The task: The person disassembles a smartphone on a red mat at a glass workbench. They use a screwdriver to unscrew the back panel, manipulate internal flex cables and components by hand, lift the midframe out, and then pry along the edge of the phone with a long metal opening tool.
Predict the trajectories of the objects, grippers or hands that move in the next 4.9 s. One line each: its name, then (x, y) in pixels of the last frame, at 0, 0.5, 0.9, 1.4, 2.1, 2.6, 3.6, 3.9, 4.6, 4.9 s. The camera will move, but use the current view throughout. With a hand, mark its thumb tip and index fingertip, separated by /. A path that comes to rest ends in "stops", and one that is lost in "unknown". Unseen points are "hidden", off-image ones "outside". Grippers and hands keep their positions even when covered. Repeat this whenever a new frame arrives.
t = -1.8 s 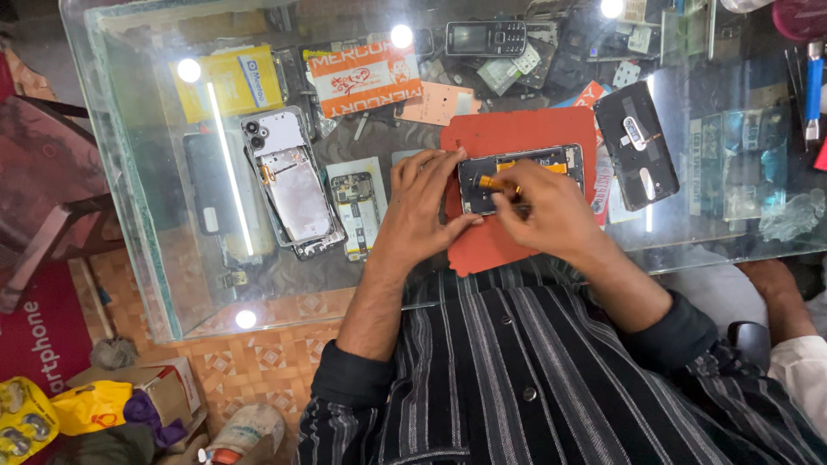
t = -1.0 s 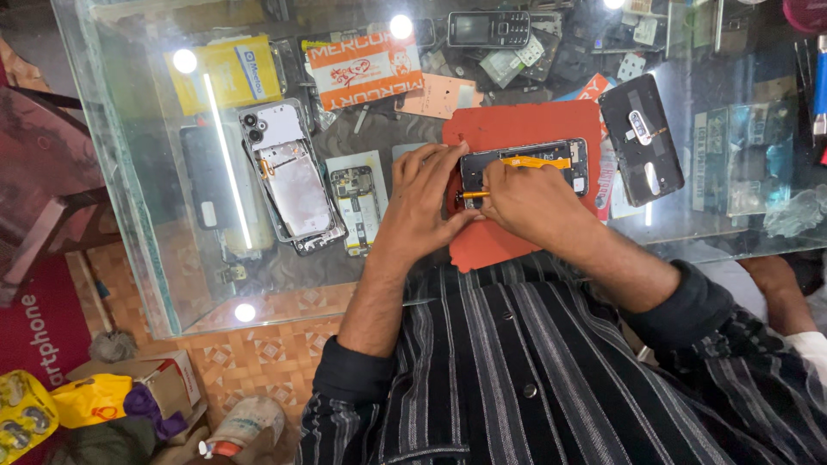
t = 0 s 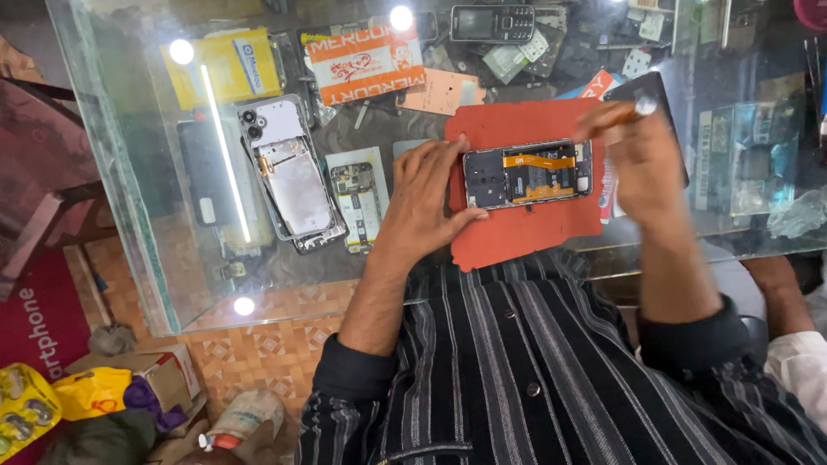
orange precision screwdriver: (618, 119) (507, 135) (485, 154) (488, 150) (496, 131) (486, 151) (539, 146) (532, 214) (506, 187) (485, 206)
left hand: (486, 219)/(459, 137) (490, 222)/(450, 126) (489, 220)/(444, 125) (492, 219)/(429, 124) (493, 219)/(434, 123) (491, 217)/(439, 122) (490, 217)/(445, 121) stops
right hand: (609, 125)/(603, 124) (494, 148)/(528, 126) (483, 169)/(501, 160) (495, 156)/(499, 148) (478, 142)/(512, 103) (491, 157)/(503, 119) (564, 149)/(568, 134) (524, 219)/(534, 210) (498, 202)/(526, 181) (476, 212)/(491, 201)

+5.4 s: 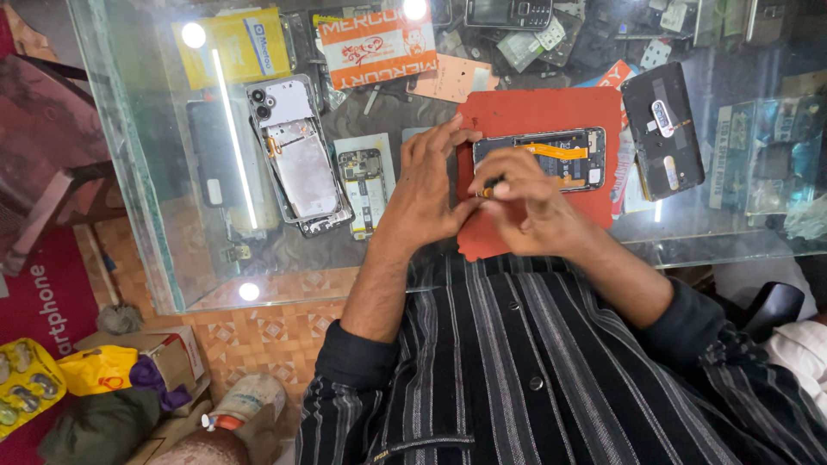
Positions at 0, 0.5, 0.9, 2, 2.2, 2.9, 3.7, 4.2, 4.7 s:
orange precision screwdriver: (487, 192) (503, 217) (484, 243) (553, 184) (572, 138) (563, 147) (549, 104) (537, 91) (525, 87)
left hand: (484, 207)/(456, 116) (478, 204)/(459, 117) (471, 205)/(461, 119) (493, 201)/(478, 135) (495, 206)/(477, 136) (491, 208)/(474, 140) (493, 207)/(475, 141) (494, 208)/(478, 141) (496, 213)/(490, 141)
right hand: (489, 199)/(501, 187) (497, 202)/(486, 188) (493, 236)/(456, 217) (520, 191)/(521, 169) (549, 148)/(558, 135) (542, 152)/(552, 138) (528, 120)/(540, 99) (515, 109)/(524, 80) (507, 109)/(512, 86)

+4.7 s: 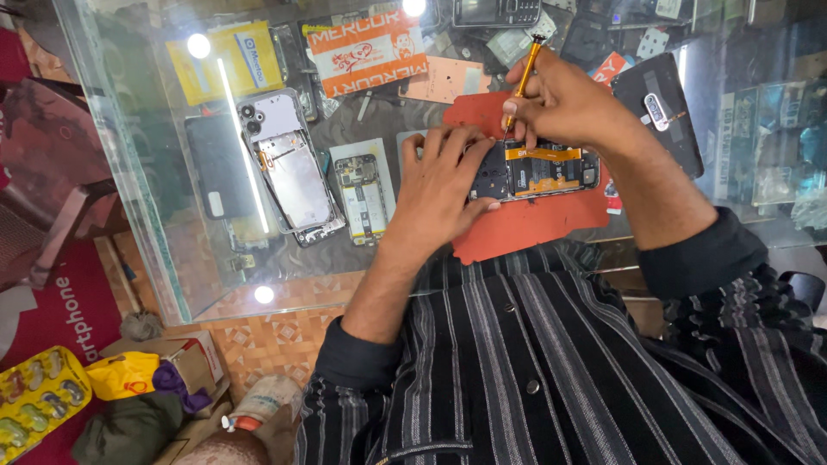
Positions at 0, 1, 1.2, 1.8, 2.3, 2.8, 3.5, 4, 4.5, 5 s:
orange precision screwdriver: (523, 81) (524, 80) (535, 84) (568, 180) (571, 183) (509, 183) (495, 196) (557, 122) (532, 103) (511, 123)
left hand: (498, 210)/(489, 139) (490, 211)/(491, 138) (491, 212)/(490, 139) (493, 214)/(484, 137) (483, 220)/(471, 137) (481, 216)/(471, 145) (480, 206)/(477, 139) (496, 201)/(485, 127) (500, 188)/(488, 121) (502, 186)/(491, 115)
right hand: (506, 105)/(511, 81) (501, 104)/(503, 79) (515, 96)/(521, 72) (549, 185)/(554, 173) (546, 184)/(555, 172) (500, 196)/(534, 180) (486, 203)/(508, 189) (540, 142)/(590, 98) (517, 123)/(558, 88) (505, 132)/(530, 115)

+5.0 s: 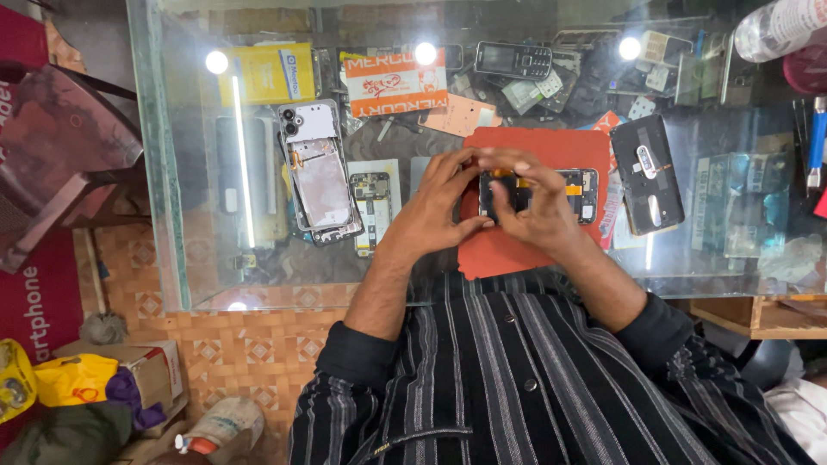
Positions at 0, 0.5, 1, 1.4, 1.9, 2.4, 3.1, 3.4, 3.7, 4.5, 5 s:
orange precision screwdriver: (503, 172) (574, 148) (554, 133) (541, 129) (538, 130) (540, 134) (582, 149) (646, 140) (600, 160) (541, 181) (532, 177)
left hand: (490, 228)/(485, 164) (506, 236)/(496, 167) (509, 236)/(499, 167) (510, 236)/(501, 172) (506, 237)/(499, 173) (506, 237)/(495, 174) (501, 215)/(491, 179) stops
right hand: (496, 179)/(520, 166) (558, 158)/(616, 128) (536, 148)/(584, 99) (529, 147)/(561, 90) (524, 146)/(558, 88) (524, 148)/(570, 95) (572, 158)/(568, 152) (618, 149)/(614, 145) (568, 169)/(567, 162) (518, 200)/(516, 189) (515, 196)/(516, 190)

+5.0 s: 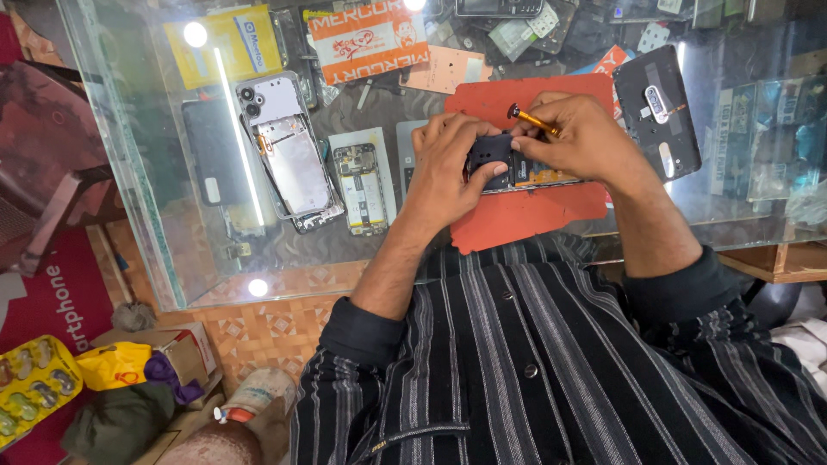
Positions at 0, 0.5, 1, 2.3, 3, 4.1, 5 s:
orange precision screwdriver: (536, 123) (539, 118) (540, 112) (646, 92) (541, 177) (670, 140) (579, 151)
black motherboard cover plate: (490, 158) (490, 158) (492, 156) (491, 164) (488, 166) (639, 127) (664, 106)
left hand: (504, 170)/(493, 133) (504, 168)/(494, 134) (504, 165)/(500, 131) (485, 164)/(480, 131) (482, 164)/(480, 134) (567, 147)/(564, 109) (498, 203)/(486, 119)
right hand: (518, 147)/(520, 139) (518, 146)/(518, 136) (520, 143)/(521, 137) (627, 103)/(642, 85) (527, 188)/(569, 177) (638, 143)/(645, 146) (560, 160)/(571, 130)

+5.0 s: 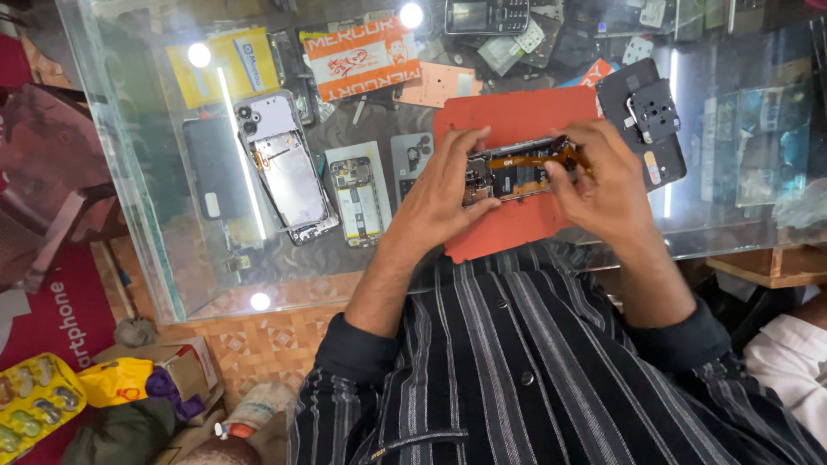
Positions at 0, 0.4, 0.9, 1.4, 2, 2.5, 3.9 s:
orange precision screwdriver: (574, 158) (573, 141) (555, 165) (553, 146) (560, 147) (562, 149) (596, 159)
opened smartphone with orange flex cables: (519, 171) (511, 160) (497, 153) (507, 178) (506, 187) (507, 186) (473, 168)
left hand: (495, 210)/(482, 128) (476, 154)/(461, 123) (478, 165)/(467, 120) (486, 183)/(480, 123) (484, 183)/(478, 122) (486, 183)/(475, 120) (449, 184)/(430, 164)
right hand: (555, 167)/(565, 137) (540, 156)/(558, 130) (527, 173)/(543, 165) (532, 156)/(530, 146) (535, 160)/(534, 142) (535, 162)/(531, 144) (583, 165)/(623, 141)

